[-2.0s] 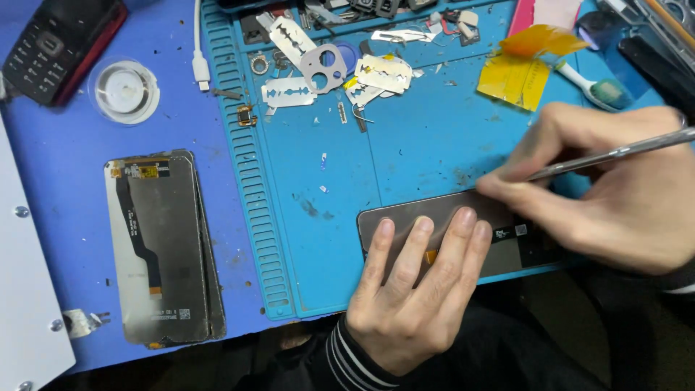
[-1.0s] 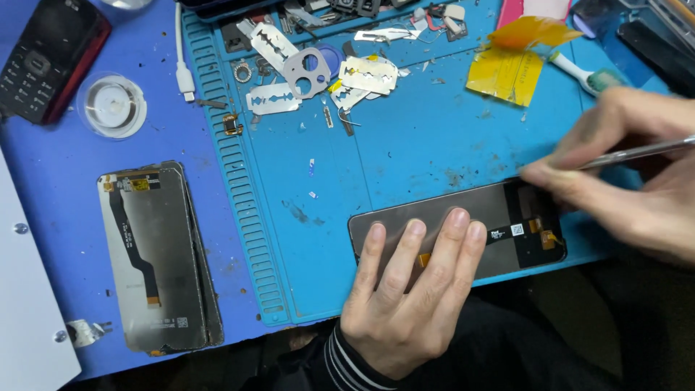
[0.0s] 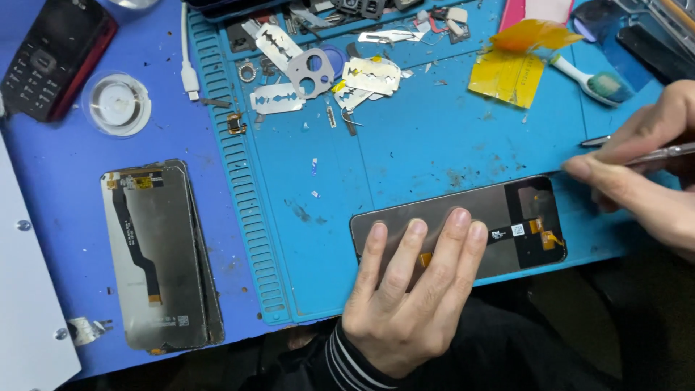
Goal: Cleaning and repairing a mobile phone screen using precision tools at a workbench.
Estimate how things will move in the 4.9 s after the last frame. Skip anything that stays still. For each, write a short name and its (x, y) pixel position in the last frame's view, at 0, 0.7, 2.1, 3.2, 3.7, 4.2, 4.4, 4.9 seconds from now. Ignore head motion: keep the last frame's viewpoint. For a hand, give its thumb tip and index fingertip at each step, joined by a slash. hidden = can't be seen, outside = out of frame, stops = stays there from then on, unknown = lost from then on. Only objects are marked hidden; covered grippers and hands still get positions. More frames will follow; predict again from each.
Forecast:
phone display panel with silver back and folded flex cable: (459, 236) (459, 236) (428, 272) (317, 289) outside outside outside outside
metal scalpel: (657, 156) (660, 173) (650, 172) outside stops
grey cleaning rag: hidden hidden hidden outside outside (538, 149) (455, 199) (578, 237)
left hand: (469, 243)/(478, 226) (458, 237)/(476, 230) (622, 316)/(574, 234) (378, 376)/(387, 356) outside outside outside outside
right hand: (550, 163)/(594, 188) (579, 157)/(584, 180) (674, 159)/(632, 152) outside unknown

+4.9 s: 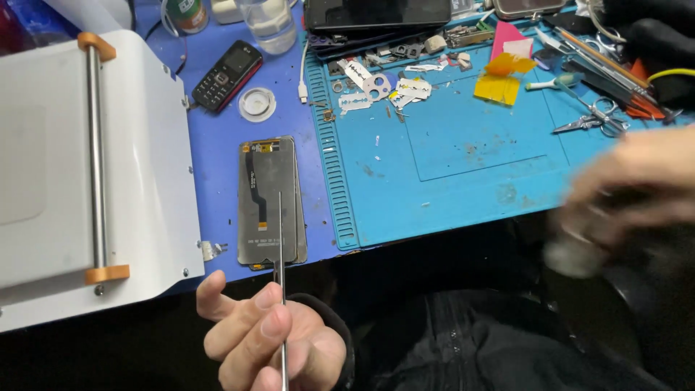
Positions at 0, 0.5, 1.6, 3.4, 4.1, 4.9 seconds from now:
phone display panel with silver back and folded flex cable: (281, 293) (280, 272) (359, 274) (498, 275) (491, 275) (483, 264)
metal scalpel: (603, 117) (603, 117) (603, 117) (603, 117) (548, 159) (506, 191)
grey cleaning rag: (578, 248) (671, 294) (666, 297) hidden hidden hidden
left hand: (289, 365)/(272, 371) (298, 360)/(291, 326) (390, 349)/(401, 325) (537, 287)/(549, 260) (508, 260)/(521, 238) (489, 244)/(503, 229)
right hand: (595, 233)/(567, 230) (634, 233)/(590, 235) (688, 270)/(618, 274) outside (624, 188)/(612, 186) (552, 209)/(539, 217)

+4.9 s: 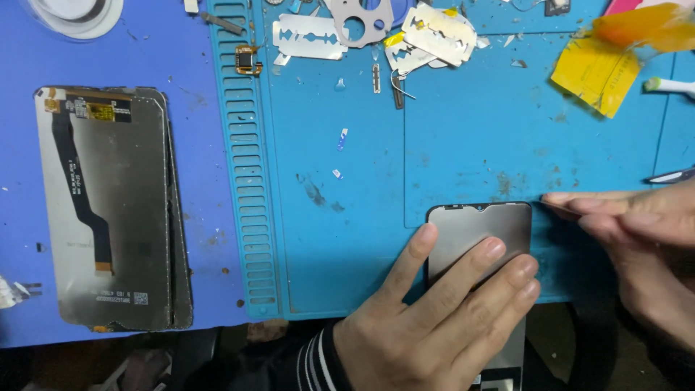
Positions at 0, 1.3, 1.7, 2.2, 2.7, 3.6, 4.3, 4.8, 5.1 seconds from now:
metal scalpel: (565, 212) (543, 214) (535, 213) (535, 209) (547, 211) (537, 215) (533, 210) (534, 213) (534, 220)
left hand: (510, 328)/(537, 287) (511, 330)/(528, 292) (520, 313)/(526, 296) (520, 316)/(526, 291) (513, 331)/(529, 293) (510, 327)/(527, 291) (508, 332)/(530, 291) (510, 335)/(532, 296) (506, 341)/(529, 295)
right hand: (594, 216)/(566, 214) (605, 229)/(557, 217) (601, 233)/(552, 214) (602, 229)/(546, 205) (617, 225)/(566, 212) (564, 206)/(548, 201) (592, 221)/(547, 204) (592, 223)/(545, 202) (562, 213)/(543, 205)

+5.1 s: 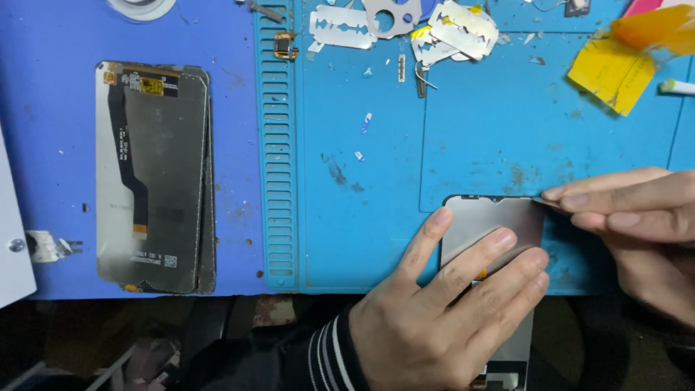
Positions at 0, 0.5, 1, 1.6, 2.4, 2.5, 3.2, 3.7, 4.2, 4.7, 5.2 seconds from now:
left hand: (522, 316)/(545, 278) (519, 321)/(546, 277) (524, 311)/(546, 282) (523, 318)/(545, 277) (527, 307)/(547, 281) (536, 304)/(550, 285) (523, 309)/(542, 281) (520, 312)/(542, 280) (523, 316)/(545, 283) (514, 319)/(541, 283) (520, 312)/(539, 283)
right hand: (579, 211)/(559, 204) (581, 203)/(568, 203) (596, 201)/(579, 212) (575, 211)/(553, 206) (587, 204)/(569, 214) (618, 212)/(606, 230) (609, 205)/(592, 220) (609, 214)/(565, 207) (589, 201)/(565, 209) (599, 198)/(579, 210) (570, 202)/(555, 199)

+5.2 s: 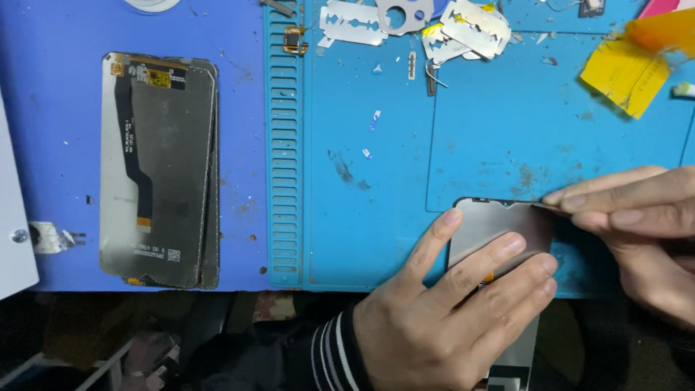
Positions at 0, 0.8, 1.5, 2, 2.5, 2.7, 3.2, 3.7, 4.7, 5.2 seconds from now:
metal scalpel: (556, 210) (546, 211) (575, 215) (566, 210) (569, 210) (568, 211) (573, 211) (572, 210) (552, 203) (541, 203)
right hand: (581, 207)/(565, 204) (575, 208)/(558, 221) (597, 216)/(582, 213) (586, 206)/(570, 204) (615, 225)/(574, 214) (592, 204)/(574, 211) (602, 207)/(582, 210) (597, 200)/(580, 213) (580, 213)/(561, 216) (570, 208)/(555, 218)

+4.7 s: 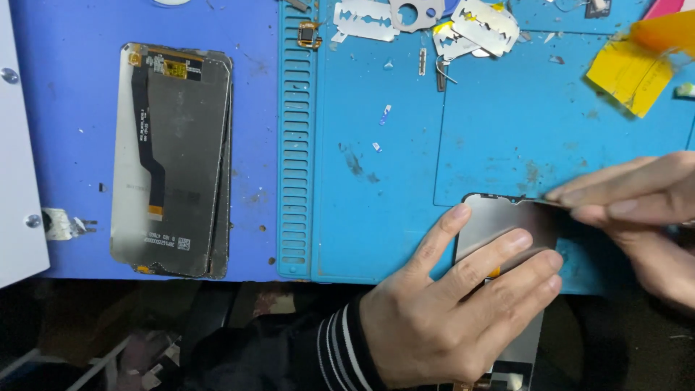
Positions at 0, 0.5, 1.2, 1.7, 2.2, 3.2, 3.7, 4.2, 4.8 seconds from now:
metal scalpel: (556, 204) (545, 204) (567, 202) (565, 207) (563, 207) (559, 206) (555, 206) (584, 208) (561, 200)
right hand: (584, 214)/(565, 217) (574, 210)/(559, 219) (592, 200)/(567, 202) (591, 204)/(573, 211) (588, 213)/(567, 208) (583, 222)/(560, 204) (574, 202)/(557, 203) (616, 206)/(604, 208) (586, 204)/(569, 201)

